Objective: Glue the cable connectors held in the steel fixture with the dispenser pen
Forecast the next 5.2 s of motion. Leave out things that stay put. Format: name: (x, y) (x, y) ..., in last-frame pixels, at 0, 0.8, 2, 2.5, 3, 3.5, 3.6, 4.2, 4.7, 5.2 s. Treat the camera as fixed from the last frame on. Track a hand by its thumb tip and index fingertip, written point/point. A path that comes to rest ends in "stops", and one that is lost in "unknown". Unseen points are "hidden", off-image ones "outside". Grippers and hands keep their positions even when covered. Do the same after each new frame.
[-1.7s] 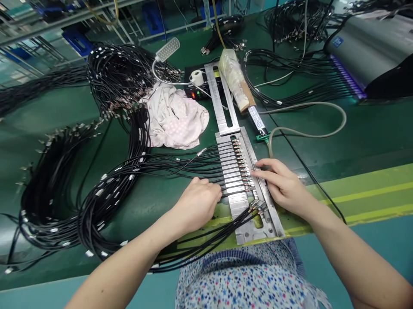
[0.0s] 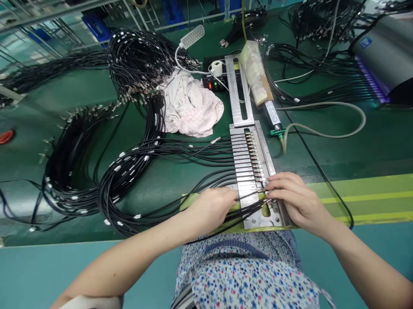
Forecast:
black cable with metal connector: (237, 198) (239, 187) (237, 197) (235, 196) (239, 192) (237, 190) (237, 190) hidden hidden hidden
black cable with metal connector: hidden hidden hidden hidden hidden hidden hidden (241, 216) (239, 204) (237, 204)
left hand: (234, 201)/(234, 205) (224, 187)/(229, 195) (239, 215)/(235, 216) (223, 195)/(223, 204) (227, 193)/(230, 203) (235, 198)/(239, 196) (234, 198)/(243, 193) (243, 221)/(236, 217) (236, 208)/(231, 217) (233, 195)/(226, 205)
right hand: (283, 195)/(268, 199) (289, 191)/(275, 192) (290, 197)/(272, 200) (289, 197)/(275, 199) (290, 194)/(276, 197) (271, 190)/(253, 191) (269, 191)/(254, 191) (281, 192)/(259, 189) (289, 195)/(270, 193) (290, 198)/(273, 195)

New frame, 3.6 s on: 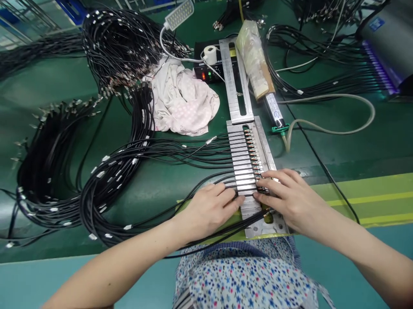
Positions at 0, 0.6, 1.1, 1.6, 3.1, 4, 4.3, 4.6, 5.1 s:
black cable with metal connector: hidden (241, 223) (239, 212) (237, 212) (239, 197) (240, 211) stops
left hand: (234, 205)/(243, 198) (243, 229)/(235, 224) (235, 216)/(230, 226) (232, 201)/(224, 213) (230, 209)/(242, 200) (225, 208)/(226, 220) (224, 207)/(224, 216) (225, 207)/(223, 217) (228, 208)/(226, 219)
right hand: (271, 196)/(255, 195) (285, 197)/(260, 195) (295, 201)/(273, 200) (296, 205)/(276, 202) (264, 207)/(254, 202) (301, 211)/(279, 205) (300, 210)/(279, 205) (299, 208)/(279, 203) (282, 207)/(262, 206)

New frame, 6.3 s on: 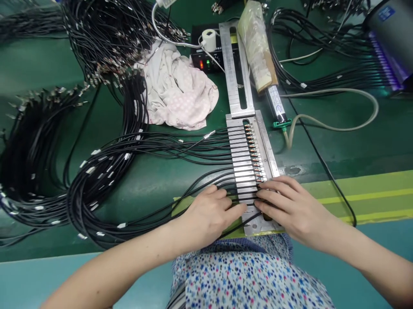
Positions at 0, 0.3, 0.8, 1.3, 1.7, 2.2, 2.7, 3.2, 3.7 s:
black cable with metal connector: (229, 232) (229, 232) (230, 236) (237, 224) (237, 216) (235, 214) (234, 216) (239, 216) (225, 219)
left hand: (233, 210)/(244, 206) (232, 215)/(242, 204) (235, 237)/(230, 232) (221, 215)/(223, 227) (228, 217)/(226, 226) (234, 218)/(246, 211) (231, 218)/(245, 213) (237, 221)/(247, 217) (236, 160)/(232, 149)
right hand: (268, 209)/(254, 204) (268, 221)/(257, 211) (288, 206)/(265, 202) (299, 212)/(279, 206) (293, 213)/(265, 208) (273, 228)/(256, 212) (286, 210)/(259, 208) (302, 214)/(276, 209) (289, 193)/(264, 190)

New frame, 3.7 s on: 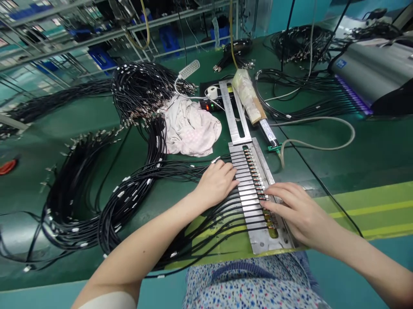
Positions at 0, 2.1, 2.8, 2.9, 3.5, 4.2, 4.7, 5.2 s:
glue dispenser pen: (267, 130) (267, 130) (267, 130) (267, 130) (267, 130) (267, 130) (323, 139) outside
tape-wrapped cardboard sleeve: (248, 96) (248, 96) (248, 96) (248, 96) (248, 96) (244, 102) (242, 132) (266, 137)
slotted steel fixture lid: (235, 112) (235, 113) (233, 93) (234, 80) (259, 197) stops
left hand: (239, 180)/(235, 170) (229, 117)/(227, 116) (234, 122)/(229, 113) (238, 129)/(238, 118) (244, 181)/(259, 183) (246, 112)/(262, 105) (269, 141)/(275, 126) (286, 153)/(298, 130)
right hand: (287, 207)/(264, 206) (230, 105)/(230, 97) (302, 139)/(284, 130) (309, 150)/(291, 141) (319, 191)/(299, 179) (319, 199)/(299, 192) (311, 161)/(298, 131) (397, 166)/(392, 134)

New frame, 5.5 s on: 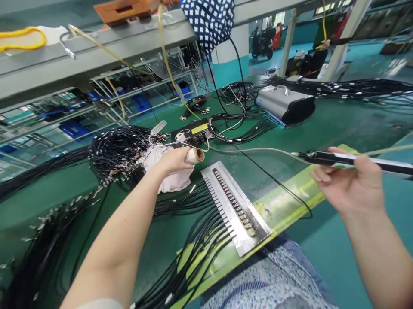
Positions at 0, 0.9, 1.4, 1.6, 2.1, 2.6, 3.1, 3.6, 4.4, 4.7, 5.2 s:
glue dispenser pen: (365, 164) (267, 141) (250, 161) stops
tape-wrapped cardboard sleeve: (188, 156) (179, 164) stops
left hand: (192, 165)/(190, 155) (213, 192)/(211, 180) (218, 193)/(213, 178) stops
right hand: (349, 151)/(333, 150) (238, 152)/(241, 150) (223, 166)/(222, 163) stops

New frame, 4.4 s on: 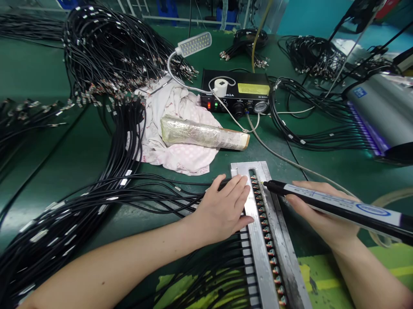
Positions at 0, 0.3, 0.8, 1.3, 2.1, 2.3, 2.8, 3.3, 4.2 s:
glue dispenser pen: (339, 205) (340, 207) (341, 209) (353, 219) (344, 214) (344, 216) (345, 215) (345, 216) (347, 220)
right hand: (287, 192)/(289, 185) (285, 193)/(289, 186) (287, 194)/(290, 187) (298, 198)/(300, 192) (289, 197)/(292, 191) (289, 198)/(293, 192) (290, 198)/(294, 191) (290, 199)/(295, 192) (291, 201)/(294, 196)

